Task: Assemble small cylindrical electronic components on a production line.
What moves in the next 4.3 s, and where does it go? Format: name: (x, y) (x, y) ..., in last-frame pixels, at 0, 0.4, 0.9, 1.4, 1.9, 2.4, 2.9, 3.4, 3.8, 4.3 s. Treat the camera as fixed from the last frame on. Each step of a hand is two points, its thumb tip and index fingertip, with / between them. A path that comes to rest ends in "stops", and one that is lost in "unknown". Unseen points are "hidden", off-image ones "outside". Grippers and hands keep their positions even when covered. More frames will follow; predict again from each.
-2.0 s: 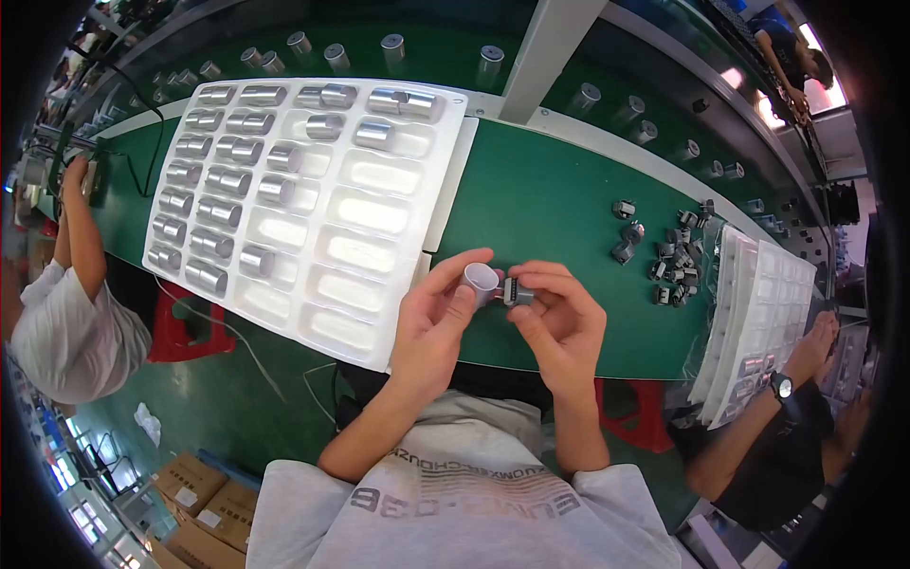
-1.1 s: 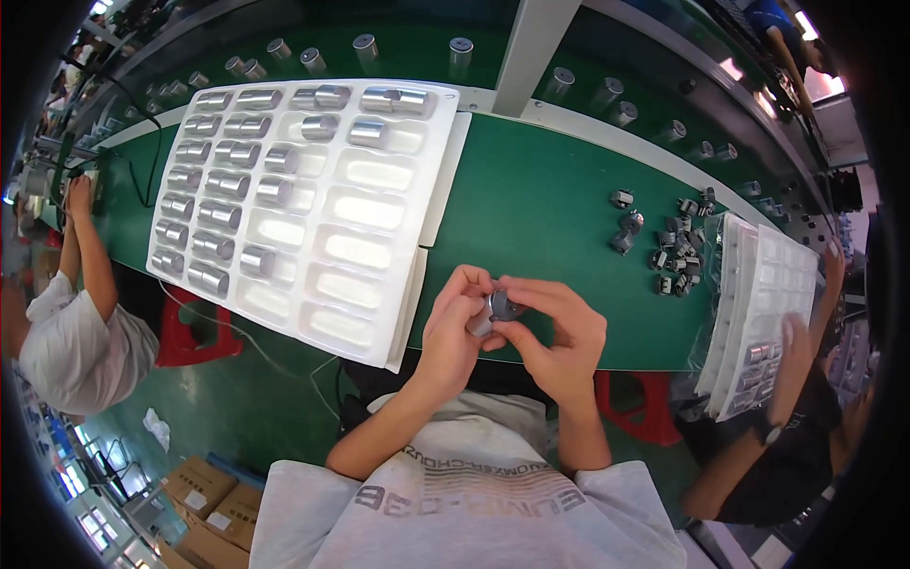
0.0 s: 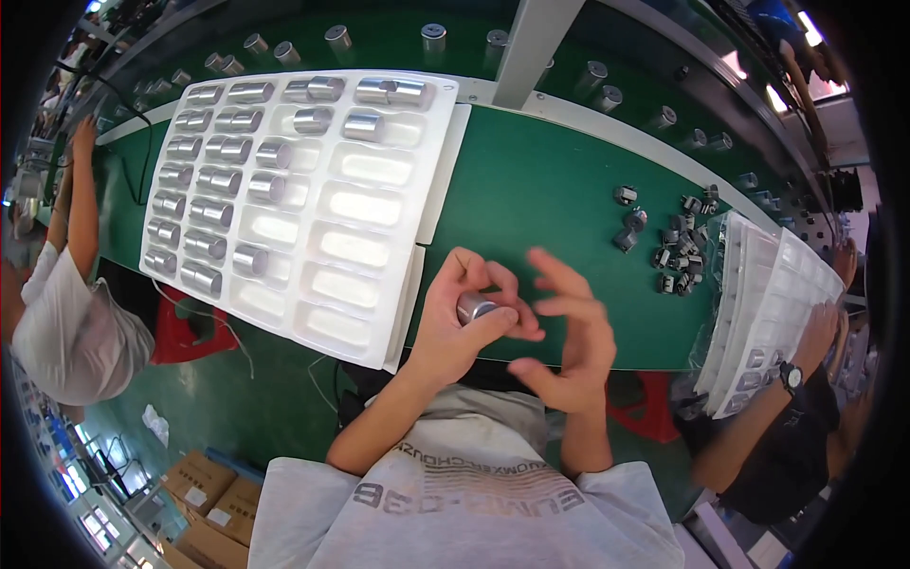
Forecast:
silver metal cylinder shell: (472, 307) (494, 304) (636, 82) (599, 68) stops
dark gray plastic insert: (485, 310) (517, 313) hidden hidden hidden hidden hidden hidden hidden hidden
silver metal cylinder shell: (313, 121) (313, 121) (313, 121) (315, 122) (398, 212) (477, 293) (473, 297) (465, 300) (472, 298) (521, 280)
dark gray plastic insert: (626, 195) (626, 195) (626, 195) (628, 195) (614, 214) (498, 288) (491, 289) (482, 297) (477, 306) (537, 285)
left hand: (514, 310)/(481, 283) (529, 345)/(495, 254) (235, 260)/(244, 236) (311, 133)/(324, 112) (418, 233)/(385, 183) (507, 300)/(474, 285) (494, 306)/(473, 298) (472, 304)/(467, 291) (524, 292)/(491, 271) (530, 337)/(500, 256)
right hand: (507, 357)/(532, 300) (512, 316)/(519, 275) (628, 85)/(635, 80) (626, 179)/(621, 155) (606, 224)/(602, 188) (494, 309)/(519, 298) (496, 304)/(516, 299) (494, 313)/(504, 307) (507, 322)/(544, 274) (525, 292)/(528, 260)

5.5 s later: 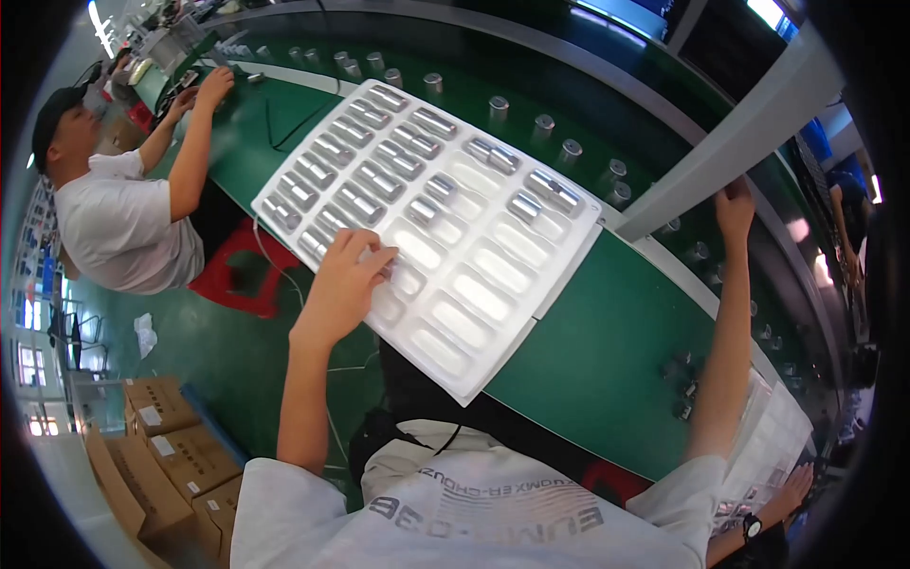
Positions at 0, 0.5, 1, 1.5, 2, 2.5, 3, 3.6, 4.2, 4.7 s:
silver metal cylinder shell: (381, 265) (394, 270) (595, 364) (601, 364) (579, 360) (581, 360) (598, 373) (706, 268) (701, 262) (701, 262)
dark gray plastic insert: hidden (660, 326) (622, 356) (584, 373) (563, 366) (559, 371) (569, 387) hidden hidden hidden
silver metal cylinder shell: (424, 211) (424, 211) (424, 211) (424, 211) (424, 211) (424, 211) (424, 211) (424, 211) (419, 205) (419, 258)
left hand: (374, 281)/(393, 253) (387, 284)/(390, 258) (580, 395)/(598, 342) (567, 384)/(599, 328) (580, 370)/(588, 351) (574, 363)/(568, 340) (580, 396)/(579, 349) (490, 359)/(506, 354) (405, 217)/(423, 193) (428, 271)/(417, 236)
right hand: (718, 183)/(724, 169) (675, 337)/(671, 307) (614, 371)/(638, 350) (580, 390)/(592, 372) (568, 382)/(582, 380) (589, 392)/(612, 366) (572, 398)/(589, 369) (702, 261)/(711, 260) (668, 382)/(668, 352) (662, 385)/(674, 368)

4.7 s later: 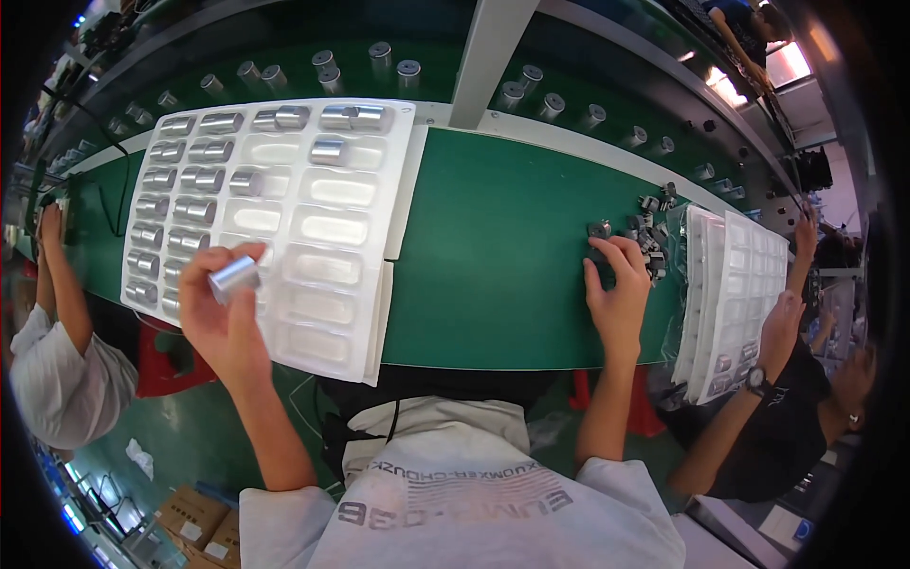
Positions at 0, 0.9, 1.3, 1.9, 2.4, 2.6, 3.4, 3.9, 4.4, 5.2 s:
silver metal cylinder shell: (235, 277) (455, 313) (450, 319) (439, 316) (457, 315) (573, 138) (555, 69) stops
dark gray plastic insert: (597, 253) (507, 298) (468, 316) (452, 317) (560, 192) (598, 145) hidden hidden hidden hidden
silver metal cylinder shell: (246, 182) (246, 182) (246, 182) (246, 182) (246, 182) (246, 182) (248, 176) (246, 180) (340, 241) (491, 304)
dark gray plastic insert: (600, 230) (600, 230) (600, 230) (600, 230) (600, 230) (600, 230) (588, 242) (580, 249) (537, 273) (517, 310)
left hand: (247, 286)/(224, 256) (445, 295)/(471, 280) (442, 303)/(463, 296) (480, 316)/(456, 297) (493, 325)/(468, 284) (486, 363)/(450, 270) (246, 193)/(256, 164) (250, 195)/(255, 167) (349, 246)/(351, 217) (496, 321)/(503, 258)
right hand: (593, 263)/(596, 240) (508, 314)/(528, 299) (484, 322)/(486, 318) (477, 339)/(476, 334) (472, 332)/(462, 305) (578, 155)/(599, 133) (610, 231)/(597, 197) (575, 261)/(578, 232) (535, 283)/(537, 254) (511, 330)/(528, 290)

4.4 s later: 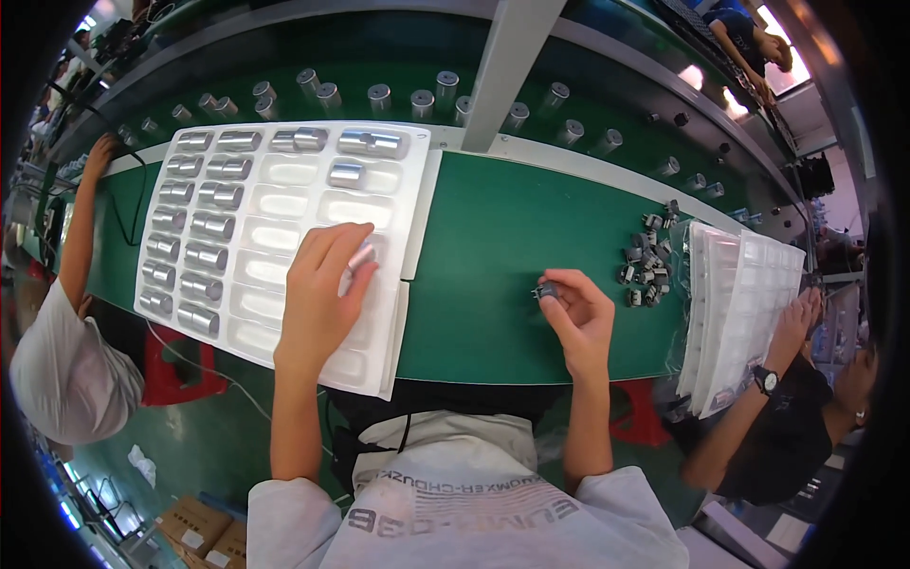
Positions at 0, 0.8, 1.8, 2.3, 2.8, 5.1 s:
silver metal cylinder shell: (358, 260) (502, 321) (505, 329) (512, 325) (563, 229) (545, 120)
dark gray plastic insert: (546, 292) (529, 326) (509, 325) (511, 316) (577, 232) hidden
silver metal cylinder shell: (346, 174) (346, 174) (346, 174) (346, 174) (346, 174) (494, 304)
left hand: (366, 264)/(369, 238) (506, 338)/(513, 278) (505, 340)/(510, 307) (514, 339)/(513, 307) (513, 353)/(507, 303) (494, 321)/(495, 281)
right hand: (543, 301)/(545, 274) (520, 346)/(538, 308) (509, 350)/(517, 325) (507, 330)/(526, 307) (562, 240)/(572, 212) (515, 320)/(533, 288)

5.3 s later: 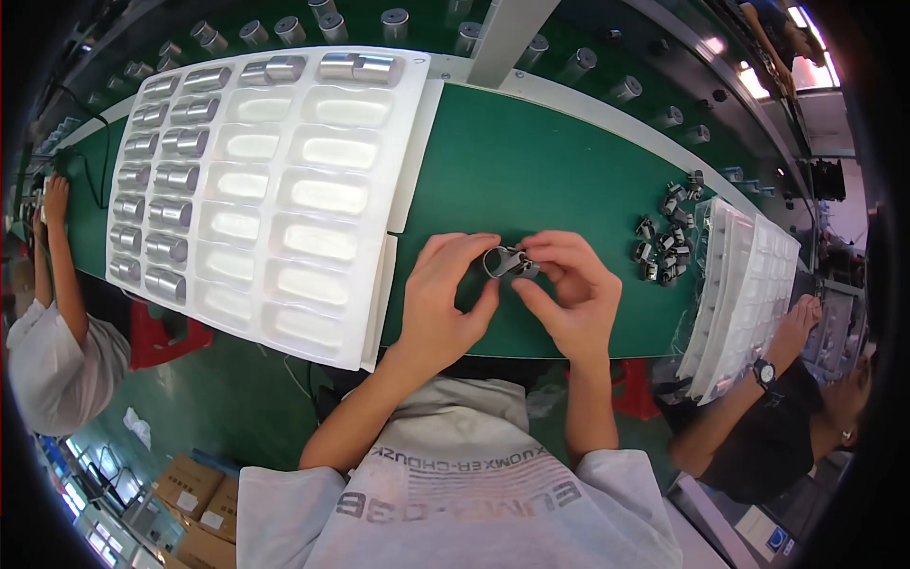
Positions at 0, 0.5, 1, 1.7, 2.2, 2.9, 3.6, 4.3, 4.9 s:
silver metal cylinder shell: (498, 262) (493, 261) (487, 266) (477, 262) (486, 257) (623, 52) (634, 37) (634, 37) hidden
handful of dark gray inserts: hidden hidden hidden hidden hidden hidden hidden (667, 58) (551, 152)
left hand: (487, 280)/(497, 238) (488, 277)/(501, 237) (493, 282)/(500, 238) (497, 287)/(500, 237) (496, 289)/(495, 224) (386, 311)/(386, 271) (291, 305)/(296, 284) (394, 364)/(412, 359) (321, 78)/(333, 48)
right hand: (519, 285)/(532, 247) (523, 280)/(534, 237) (508, 285)/(509, 264) (522, 276)/(515, 260) (498, 281)/(523, 255) (608, 57)/(620, 56) (597, 32)/(604, 22) (643, 55)/(658, 56) (529, 150)/(553, 147)

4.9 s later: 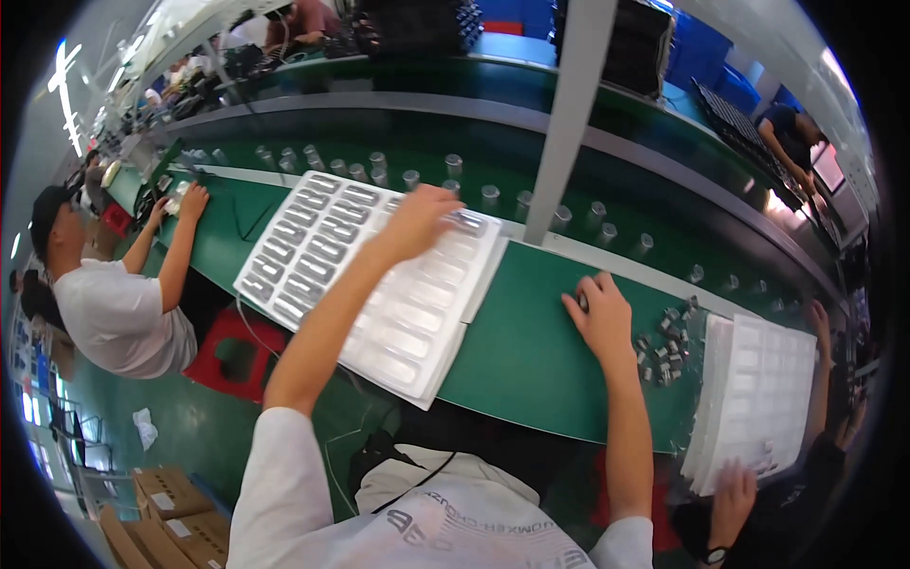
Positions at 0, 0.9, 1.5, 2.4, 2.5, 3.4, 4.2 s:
silver metal cylinder shell: (468, 222) (551, 380) (541, 354) (540, 364) stops
dark gray plastic insert: hidden (626, 357) (571, 362) (550, 367) (549, 368) (550, 372) (554, 375)
handful of dark gray inserts: (584, 300) (612, 331) stops
left hand: (449, 227)/(459, 210) (559, 386)/(567, 349) (532, 373)/(541, 340) (531, 384)/(540, 354) (534, 384)/(541, 356) (540, 389)/(544, 357) (544, 391)/(546, 362)
right hand: (570, 299)/(586, 297) (617, 360)/(633, 338) (561, 373)/(581, 343) (552, 375)/(557, 360) (551, 377)/(552, 367) (544, 380)/(550, 365) (560, 381)/(554, 375)

